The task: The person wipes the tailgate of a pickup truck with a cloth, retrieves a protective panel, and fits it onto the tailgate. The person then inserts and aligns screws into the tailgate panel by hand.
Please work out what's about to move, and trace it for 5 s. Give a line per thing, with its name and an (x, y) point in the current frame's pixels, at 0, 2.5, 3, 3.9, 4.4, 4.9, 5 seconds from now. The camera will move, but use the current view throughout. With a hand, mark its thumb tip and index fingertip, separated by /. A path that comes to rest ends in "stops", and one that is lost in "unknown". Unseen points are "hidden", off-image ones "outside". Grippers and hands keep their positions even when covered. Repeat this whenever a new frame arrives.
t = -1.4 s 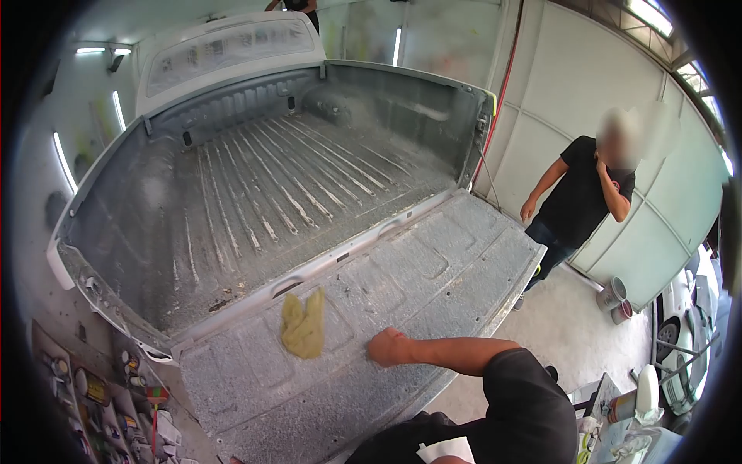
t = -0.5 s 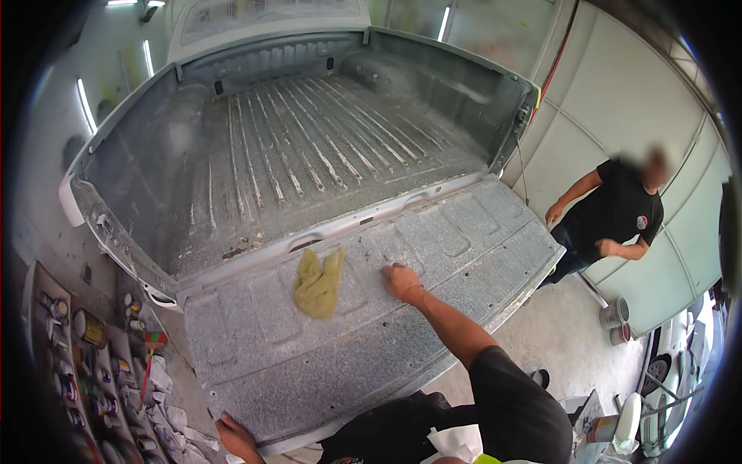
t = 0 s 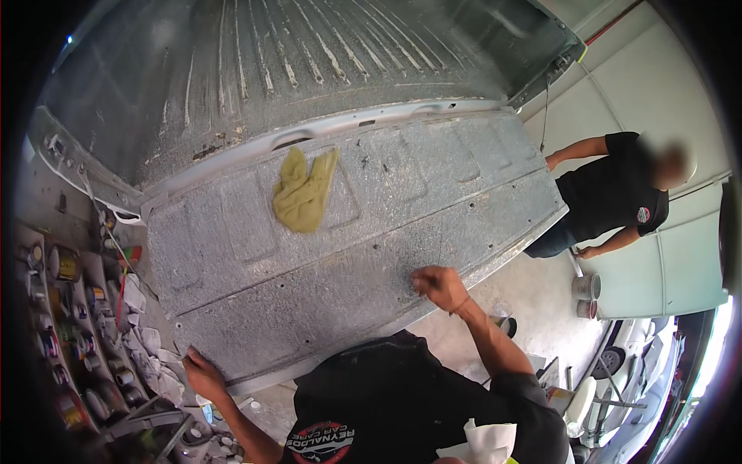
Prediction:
small dark screw: (414, 282) hidden hidden (398, 297) stops
small dark screw: hidden hidden hidden hidden (396, 167) (452, 226) (456, 225)

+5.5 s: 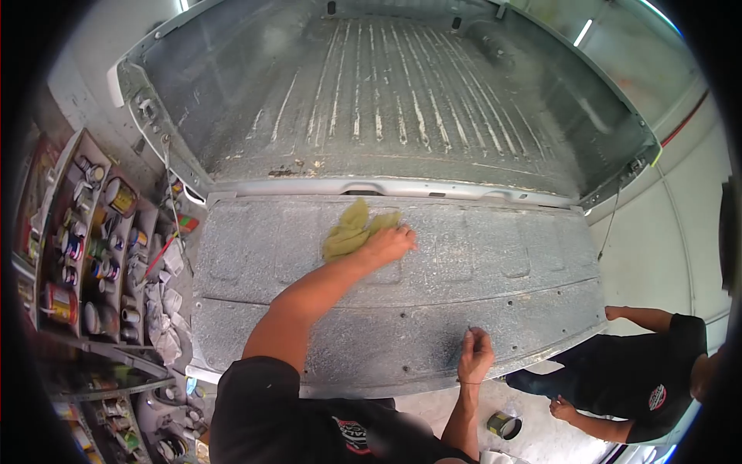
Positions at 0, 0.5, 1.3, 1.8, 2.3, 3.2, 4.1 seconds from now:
small dark screw: (470, 331) (414, 314) (285, 314) (276, 306) (275, 314) (289, 319) (289, 317)
left hand: (414, 245)/(406, 238) (326, 209)/(333, 226) (267, 316)/(258, 305) stops
right hand: (471, 334)/(473, 330) (416, 321)/(417, 312) (309, 320)/(310, 313) (301, 319)/(299, 313) (300, 323)/(300, 317) (304, 326)/(315, 323) (304, 329)/(310, 324)

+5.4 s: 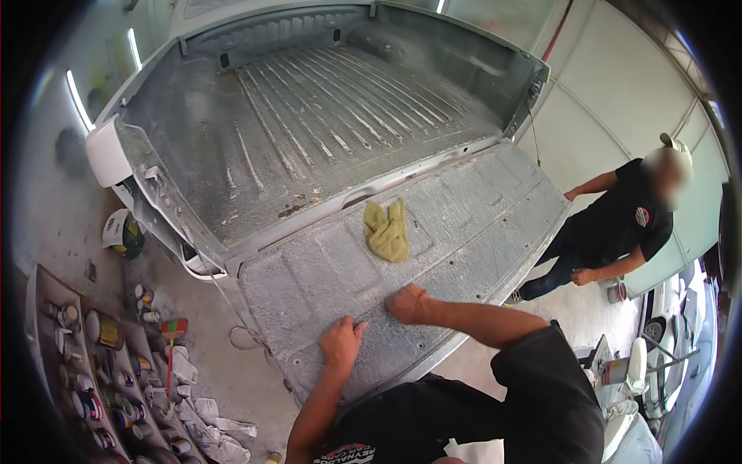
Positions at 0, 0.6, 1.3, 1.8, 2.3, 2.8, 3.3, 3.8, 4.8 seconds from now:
small dark screw: hidden (416, 222) (429, 327) (423, 345) (418, 342) (416, 349) (413, 342) (418, 343) (421, 345)
right hand: (399, 313)/(400, 310) (411, 233)/(416, 229) (434, 325)/(429, 321) (430, 346)/(425, 341) (429, 349)/(421, 346) (416, 349)/(425, 348) (425, 347)/(422, 343) (424, 345)/(426, 341) (423, 350)/(427, 351)

